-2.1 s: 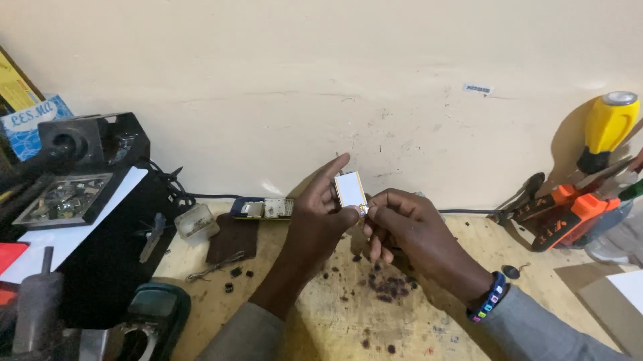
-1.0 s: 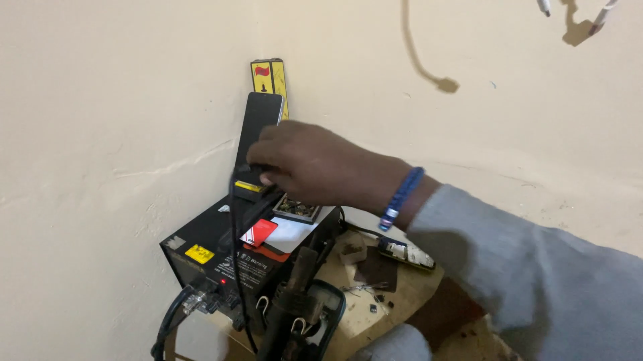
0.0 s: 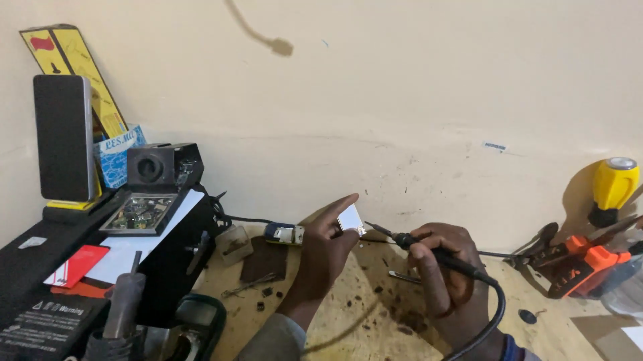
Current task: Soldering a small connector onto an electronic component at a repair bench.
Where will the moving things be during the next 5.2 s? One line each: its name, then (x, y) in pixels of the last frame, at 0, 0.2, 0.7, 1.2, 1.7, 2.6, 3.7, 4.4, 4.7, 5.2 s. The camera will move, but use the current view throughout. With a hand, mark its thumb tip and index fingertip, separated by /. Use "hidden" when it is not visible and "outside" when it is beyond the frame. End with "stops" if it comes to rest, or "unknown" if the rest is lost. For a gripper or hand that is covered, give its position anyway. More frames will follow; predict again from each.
black corded soldering iron: (424, 250) (417, 257) (424, 265) (427, 262) (420, 262) stops
right hand: (415, 238)/(405, 267) (395, 245)/(417, 269) (405, 260)/(410, 257) (401, 258)/(414, 250) (395, 262)/(402, 261) stops

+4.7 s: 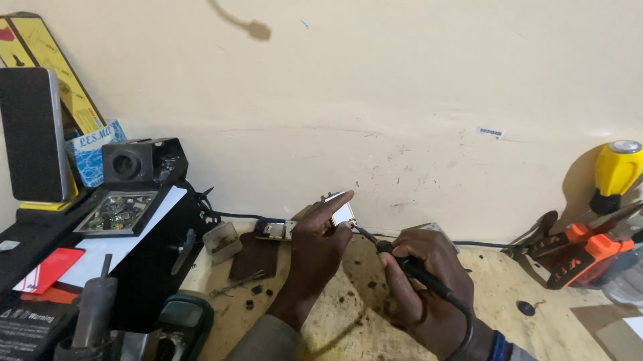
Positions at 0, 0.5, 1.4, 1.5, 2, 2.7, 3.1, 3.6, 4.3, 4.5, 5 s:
small white LCD module with flex connector: (342, 213) (341, 214) (343, 214) (342, 214) (343, 212) (344, 209) (343, 209) (345, 209) (358, 213) (365, 215) (367, 220)
black corded soldering iron: (399, 258) (399, 258) (401, 261) (402, 261) (406, 262) (408, 263) (410, 258) (414, 257) (413, 237) (426, 231) (420, 229)
left hand: (345, 224)/(352, 190) (344, 224)/(353, 192) (345, 225)/(352, 191) (345, 224)/(352, 193) (346, 226)/(351, 189) (348, 222)/(346, 182) (349, 221)/(347, 184) (352, 224)/(346, 185) (367, 231)/(363, 190) (374, 237)/(368, 194) (376, 241)/(376, 200)
right hand: (389, 261)/(393, 250) (389, 259)/(395, 251) (390, 262)/(392, 255) (391, 261)/(396, 253) (394, 261)/(399, 255) (393, 260)/(399, 254) (397, 256)/(402, 251) (401, 254)/(407, 249) (397, 253)/(401, 218) (391, 265)/(400, 225) (393, 250)/(393, 235)

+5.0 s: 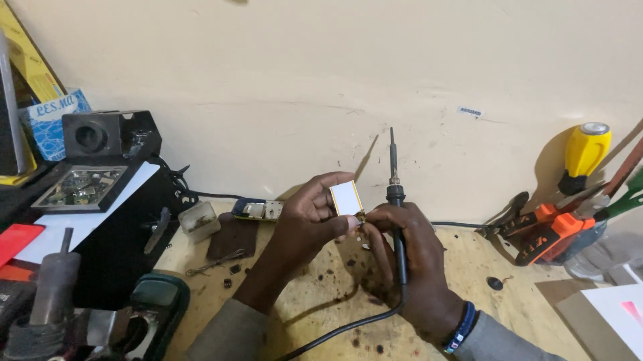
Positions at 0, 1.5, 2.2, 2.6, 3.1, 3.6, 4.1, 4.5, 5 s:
small white LCD module with flex connector: (346, 200) (353, 209) (349, 212) (348, 210) (347, 210) (348, 210) (347, 211) (330, 196) (304, 181)
black corded soldering iron: (397, 208) (395, 203) (388, 207) (386, 207) (385, 207) (385, 207) (384, 207) (391, 221) (371, 249)
left hand: (354, 221)/(355, 180) (358, 233)/(364, 189) (349, 239)/(360, 195) (349, 237)/(360, 194) (350, 236)/(362, 189) (353, 237)/(361, 188) (351, 237)/(359, 189) (332, 217)/(340, 172) (309, 199)/(311, 155)
right hand: (370, 229)/(370, 214) (367, 223)/(370, 212) (362, 225)/(364, 212) (360, 228)/(364, 211) (360, 229)/(363, 212) (364, 226)/(360, 211) (361, 223)/(358, 209) (377, 237)/(370, 203) (357, 262)/(369, 230)

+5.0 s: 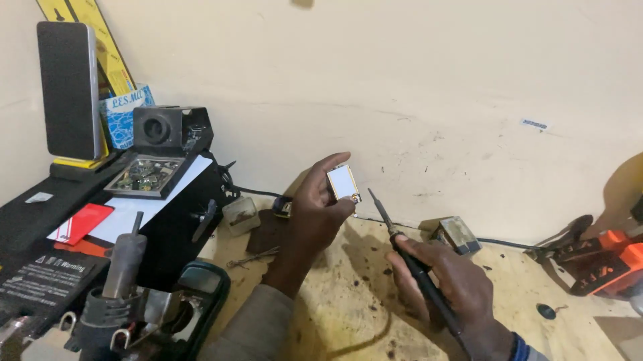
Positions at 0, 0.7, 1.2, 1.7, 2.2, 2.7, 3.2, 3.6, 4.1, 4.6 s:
right hand: (392, 268)/(407, 236) (385, 263)/(382, 232) (384, 260)/(384, 236) (385, 263)/(380, 241) (386, 261)/(381, 239) (386, 259)/(378, 240) (388, 259)/(381, 239) (398, 262)/(387, 239) (397, 255)/(392, 241) (398, 257)/(393, 238)

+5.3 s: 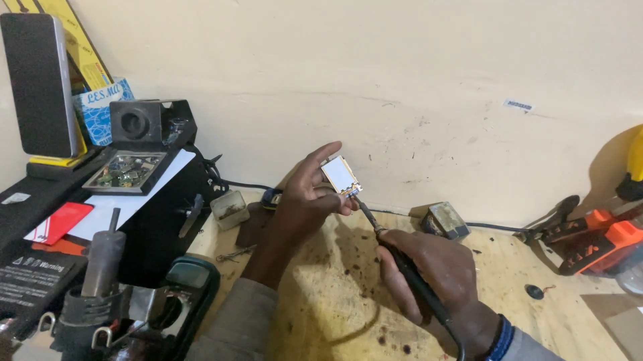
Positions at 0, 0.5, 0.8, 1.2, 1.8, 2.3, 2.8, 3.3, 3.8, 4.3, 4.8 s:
left hand: (345, 205)/(341, 145) (344, 201)/(343, 145) (343, 200)/(345, 146) (343, 200)/(345, 149) (342, 200)/(346, 149) stops
right hand: (379, 253)/(379, 232) (379, 253)/(385, 239) (380, 252)/(383, 242) (378, 254)/(379, 245) (380, 260)/(381, 246) (378, 252)/(378, 242) (378, 251)/(381, 238) stops

